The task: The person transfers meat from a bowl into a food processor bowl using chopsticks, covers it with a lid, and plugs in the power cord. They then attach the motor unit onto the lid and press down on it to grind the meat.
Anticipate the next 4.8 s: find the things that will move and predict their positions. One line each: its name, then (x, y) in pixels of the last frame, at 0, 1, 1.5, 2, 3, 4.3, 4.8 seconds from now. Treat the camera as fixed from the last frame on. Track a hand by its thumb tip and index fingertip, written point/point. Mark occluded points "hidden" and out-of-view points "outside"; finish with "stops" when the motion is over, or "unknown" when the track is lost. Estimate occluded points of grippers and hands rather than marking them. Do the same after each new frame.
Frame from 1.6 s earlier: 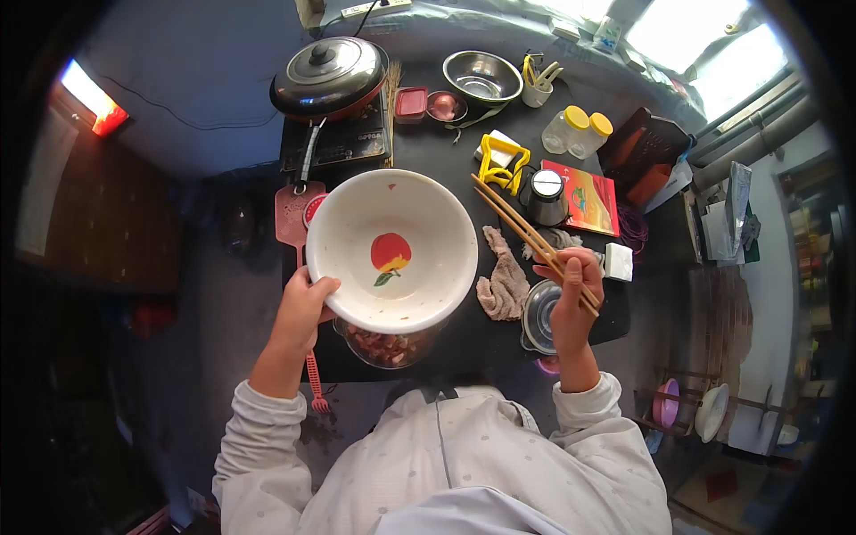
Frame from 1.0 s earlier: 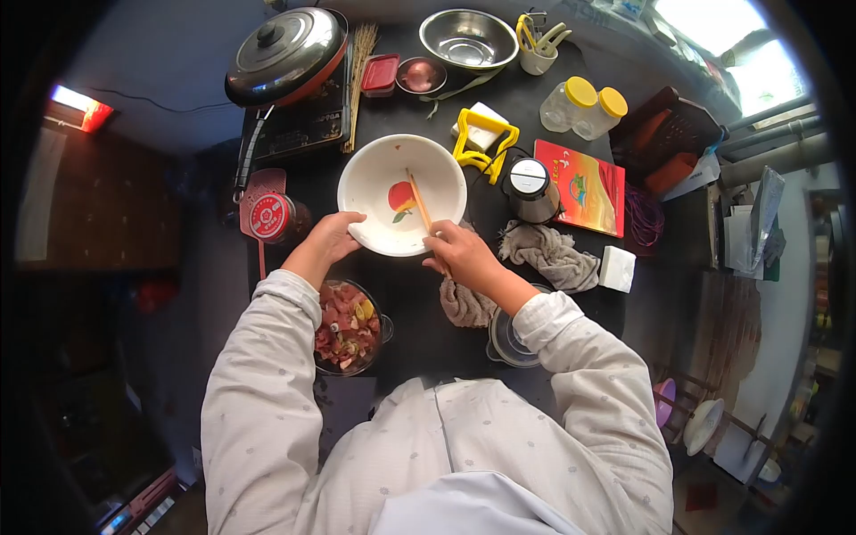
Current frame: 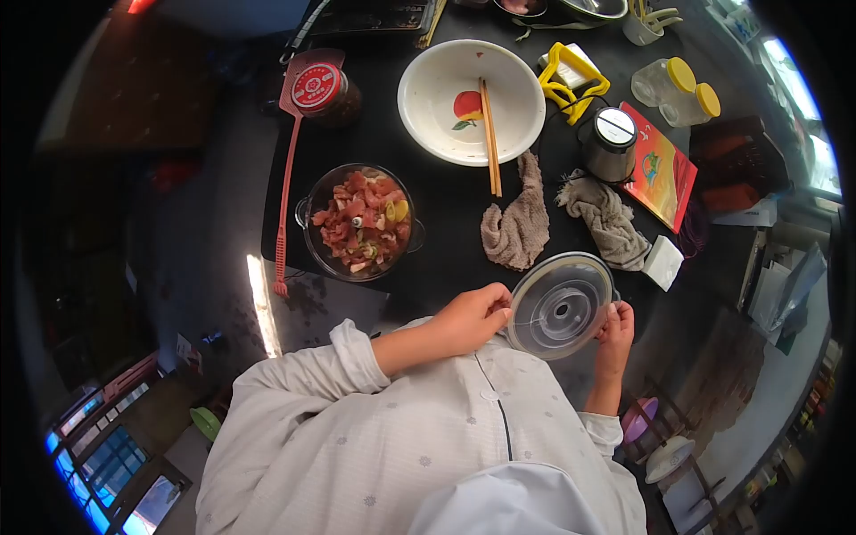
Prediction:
clear food processor lid: (560, 306) (368, 221) stops
steel motor unit with black top: (610, 143) (610, 143) (610, 143) (619, 144) (662, 368) (329, 224) (316, 227)
black power cord with plug: hidden hidden hidden (599, 96) (654, 189) (170, 226) (190, 237)
left hand: (509, 315)/(509, 308) (299, 201)/(308, 201) (301, 201)/(308, 202) (275, 208)/(275, 204) unknown
right hand: (610, 307)/(611, 298) (415, 231)/(424, 224) (428, 234)/(430, 230) (607, 134)/(649, 123) (704, 389)/(717, 351) (282, 251)/(289, 198) (288, 266)/(252, 209)

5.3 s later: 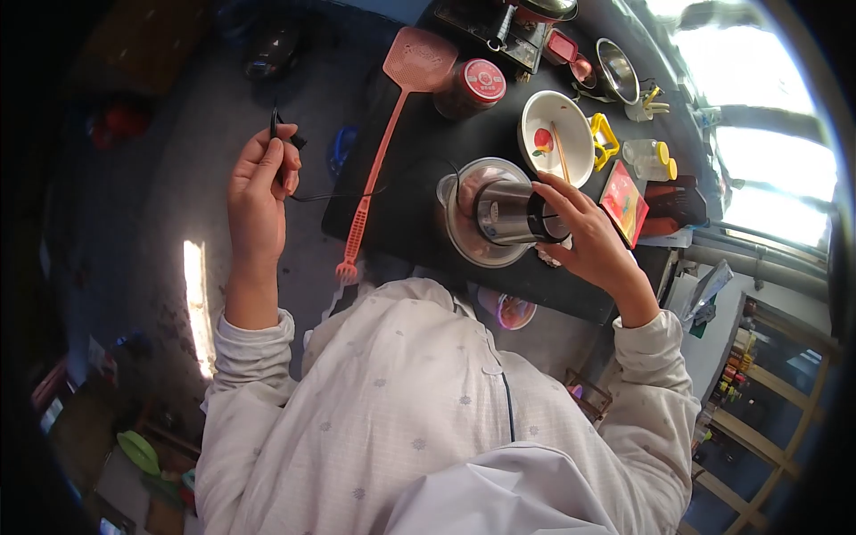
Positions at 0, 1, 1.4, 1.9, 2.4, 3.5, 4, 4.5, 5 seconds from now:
steel motor unit with black top: (520, 213) (552, 217) (526, 197) (519, 200) (537, 213) (526, 213) stops
black power cord with plug: (297, 198) (378, 149) (378, 149) (378, 149) (378, 149) (378, 149) (315, 188) (235, 233) (231, 140)
small beige cloth: (548, 255) (552, 253) (511, 197) (535, 197) (535, 217) (493, 254) (488, 297) (559, 279) (452, 250)
left hand: (274, 138)/(295, 124) (541, 254)/(541, 187) (536, 238)/(544, 188) (534, 237)/(532, 187) (533, 243)/(536, 182) (520, 245)/(531, 188) (445, 150)/(449, 124) (229, 155)/(240, 141) (170, 42)/(190, 20)
right hand: (551, 246)/(537, 184) (584, 245)/(573, 236) (546, 216)/(560, 186) (552, 220)/(567, 189) (574, 199)/(563, 178) (506, 288)/(530, 261) (542, 291)/(542, 278) (599, 290)/(605, 281) (441, 266)/(446, 243)

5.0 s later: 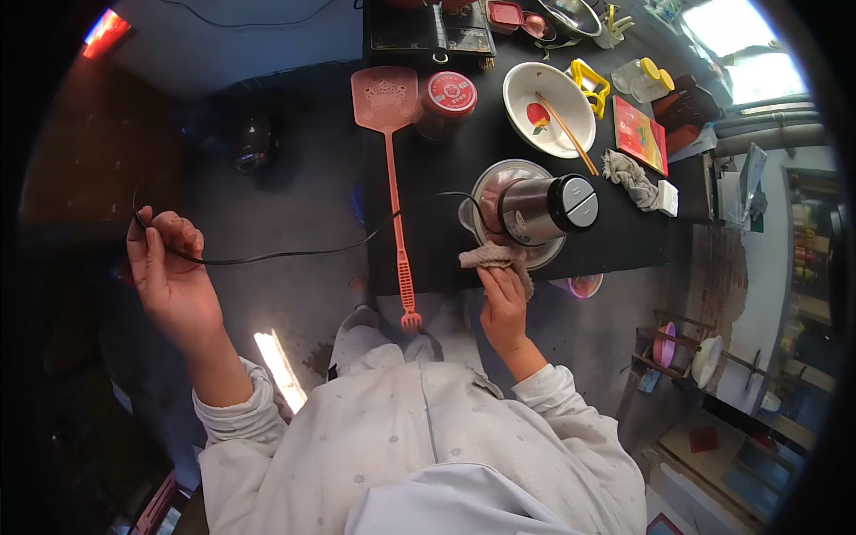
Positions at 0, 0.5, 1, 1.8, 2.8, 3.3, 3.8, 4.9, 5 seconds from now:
clear food processor lid: (512, 214) (512, 214) (512, 214) (512, 214) (512, 214) (512, 214) (512, 214) (527, 197) (528, 197)
glass food processor bowl with meat: (508, 214) (508, 214) (508, 214) (508, 214) (508, 214) (508, 214) (508, 214) (519, 200) (520, 200)
steel motor unit with black top: (547, 209) (547, 209) (547, 209) (547, 209) (547, 209) (547, 209) (547, 209) (564, 170) (563, 166)
black power cord with plug: (254, 259) (273, 251) (272, 256) (405, 213) (625, 22) outside outside outside outside
small beige cloth: (498, 261) (520, 161) (528, 284) (618, 229) stops
left hand: (149, 238)/(152, 211) (194, 217)/(204, 193) (217, 196)/(232, 182) (324, 281)/(347, 266) outside outside unknown
right hand: (490, 290)/(486, 269) (447, 171)/(488, 145) (510, 303)/(511, 284) (385, 50)/(358, 59) unknown

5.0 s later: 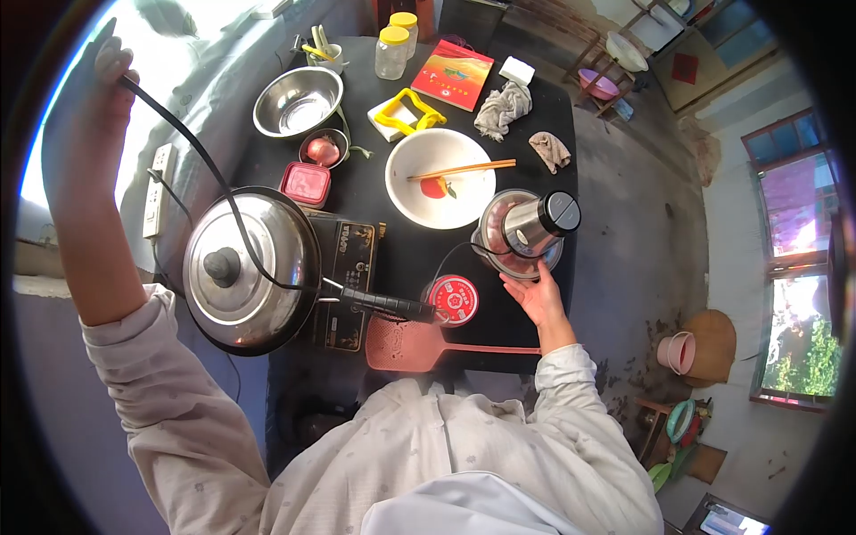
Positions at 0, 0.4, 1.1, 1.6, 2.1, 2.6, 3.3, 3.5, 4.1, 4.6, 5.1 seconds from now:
clear food processor lid: (519, 235) (498, 220) stops
glass food processor bowl with meat: (512, 238) (492, 223) stops
steel motor unit with black top: (540, 223) (515, 203) (515, 203) (515, 203) (515, 203) (515, 203) (515, 203) (515, 203) (515, 203) (515, 203) (526, 198)
black power cord with plug: (238, 221) (290, 142) (417, 111) (289, 181) (246, 112) (185, 140) (184, 142) (187, 147) (274, 183) stops
right hand: (542, 257)/(519, 260) (509, 260)/(510, 264) (513, 207)/(504, 203) (146, 154)/(166, 129) (133, 149)/(139, 135) (153, 157)/(159, 146) (154, 159)/(159, 149) (157, 156)/(160, 149) (138, 159)/(143, 133) (619, 267)/(606, 264) (582, 190)/(570, 179)

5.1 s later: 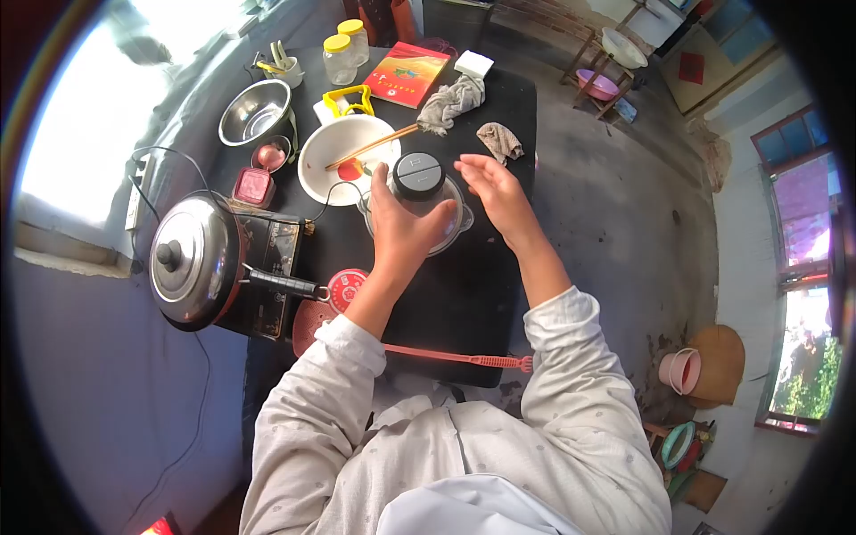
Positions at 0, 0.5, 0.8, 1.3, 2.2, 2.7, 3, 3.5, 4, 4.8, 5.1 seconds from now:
steel motor unit with black top: (419, 186) (417, 180) (416, 180) (409, 180) (414, 182) (407, 200) (400, 199) (393, 194) (393, 194) (410, 195) (409, 197)
left hand: (448, 204)/(378, 165) (441, 187)/(392, 173) (442, 189)/(392, 174) (446, 190)/(398, 173) (445, 196)/(388, 178) (296, 279)/(276, 267) (128, 263)/(118, 256) (140, 220)/(132, 214) (139, 221)/(122, 222) (309, 402)/(309, 404) (452, 365)/(421, 373)
right hand: (465, 167)/(460, 159) (408, 175)/(400, 156) (412, 174)/(400, 159) (412, 177)/(401, 160) (413, 178)/(397, 159) (403, 208)/(392, 155) (401, 210)/(386, 157) (399, 208)/(385, 157) (399, 205)/(382, 154) (407, 206)/(399, 153) (407, 208)/(401, 152)

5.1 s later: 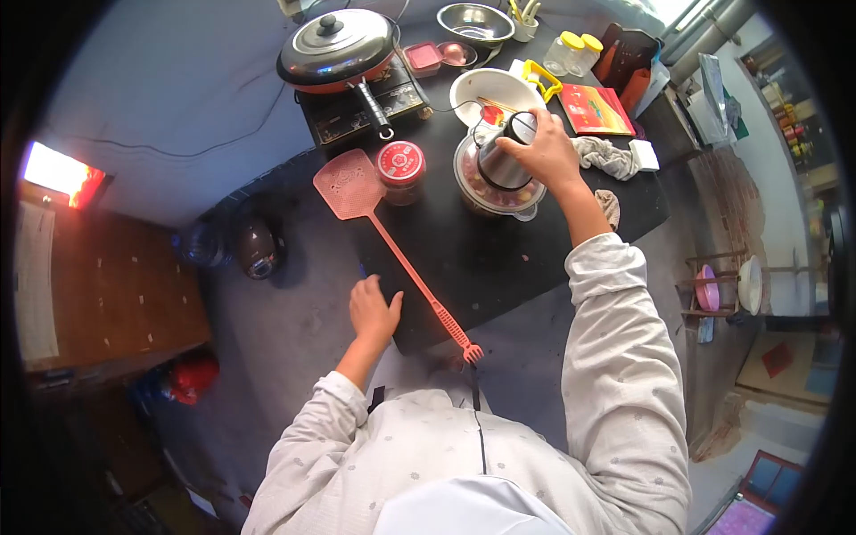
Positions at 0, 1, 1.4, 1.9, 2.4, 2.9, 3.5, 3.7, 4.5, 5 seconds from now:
left hand: (400, 296)/(374, 274) (401, 259)/(385, 250) (521, 184)/(485, 155) (547, 143)/(501, 118) (529, 136)/(493, 121) stops
right hand: (501, 142)/(536, 112) (506, 153)/(527, 109) (544, 112)/(526, 113) (524, 134)/(507, 115) stops

